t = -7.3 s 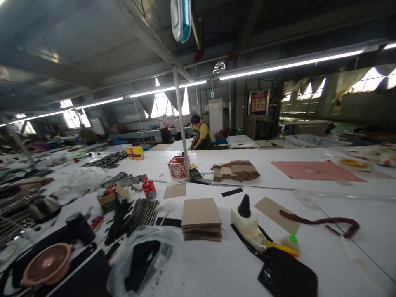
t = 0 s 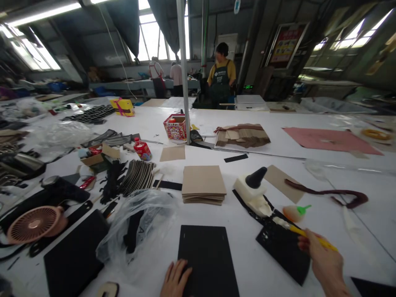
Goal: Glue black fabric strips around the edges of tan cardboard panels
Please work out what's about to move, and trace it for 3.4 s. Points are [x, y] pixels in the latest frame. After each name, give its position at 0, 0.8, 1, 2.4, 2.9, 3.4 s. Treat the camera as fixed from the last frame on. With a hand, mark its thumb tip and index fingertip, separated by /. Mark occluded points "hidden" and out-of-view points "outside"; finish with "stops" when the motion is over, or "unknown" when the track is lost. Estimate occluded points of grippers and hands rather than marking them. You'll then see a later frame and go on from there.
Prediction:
yellow-handled glue brush: [311, 238] [235, 195] [207, 173] [192, 171] [205, 161] [216, 171]
right hand: [301, 229]/[305, 232] [238, 192]/[237, 193] [209, 167]/[211, 171] [193, 163]/[194, 168] [207, 153]/[209, 159] [216, 176]/[216, 178]

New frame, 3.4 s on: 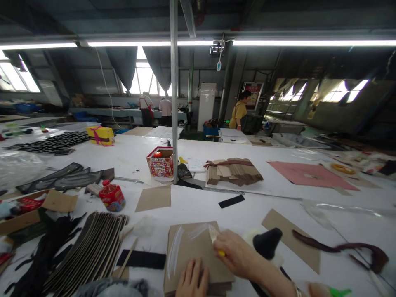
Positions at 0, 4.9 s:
yellow-handled glue brush: [218, 243] outside
tan cardboard panel: [197, 252] outside
right hand: [220, 254]/[219, 258] outside

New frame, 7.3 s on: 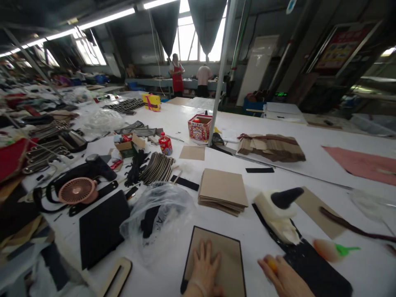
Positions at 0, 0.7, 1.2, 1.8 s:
yellow-handled glue brush: [272, 265] [207, 229] [207, 228] [212, 231]
right hand: [262, 267]/[260, 268] [208, 231]/[205, 232] [208, 230]/[205, 230] [215, 233]/[210, 234]

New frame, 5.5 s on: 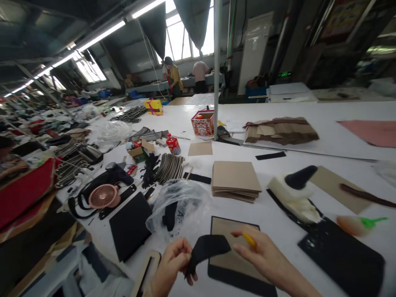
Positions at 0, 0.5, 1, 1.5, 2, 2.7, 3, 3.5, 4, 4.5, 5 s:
yellow-handled glue brush: [249, 240] [238, 258] [253, 270] [257, 283] [275, 294] outside outside [293, 291] outside [293, 282] [272, 242]
black fabric strip: [206, 247] [222, 277] [236, 281] [242, 289] [238, 284] [255, 291] [256, 295] [244, 277] [251, 284] [265, 282] [238, 237]
left hand: [191, 256]/[190, 258] [211, 268]/[210, 268] [228, 276]/[221, 258] [224, 271]/[223, 277] [213, 277]/[209, 262] [257, 282]/[257, 294] [257, 296]/outside [226, 278]/[228, 259] outside/[239, 275] [259, 283]/[255, 284] [224, 227]/[219, 234]
right hand: [235, 245]/[231, 239] [231, 274]/[230, 275] [243, 279]/[244, 284] [250, 296]/[250, 295] outside [270, 294]/outside [272, 286]/[278, 293] [271, 282]/outside [277, 286]/outside [276, 283]/[272, 280] [262, 239]/[264, 244]

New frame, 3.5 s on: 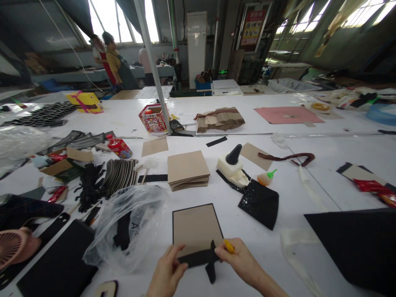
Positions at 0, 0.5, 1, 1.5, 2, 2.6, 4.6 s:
yellow-handled glue brush: [231, 249] [238, 251] [231, 241] [221, 214] [216, 207] [215, 206] [200, 176]
black fabric strip: [199, 258] [204, 261] [214, 253] [196, 222] [195, 214] [194, 214] hidden
left hand: [185, 268]/[187, 248] [196, 280]/[197, 257] [209, 257]/[208, 258] [182, 219]/[180, 227] [176, 215]/[176, 220] [176, 215]/[175, 221] [168, 193]/[165, 188]
right hand: [217, 251]/[223, 263] [220, 253]/[224, 261] [220, 250]/[219, 248] [214, 215]/[216, 218] [212, 208]/[213, 211] [212, 207]/[212, 210] [202, 176]/[198, 175]

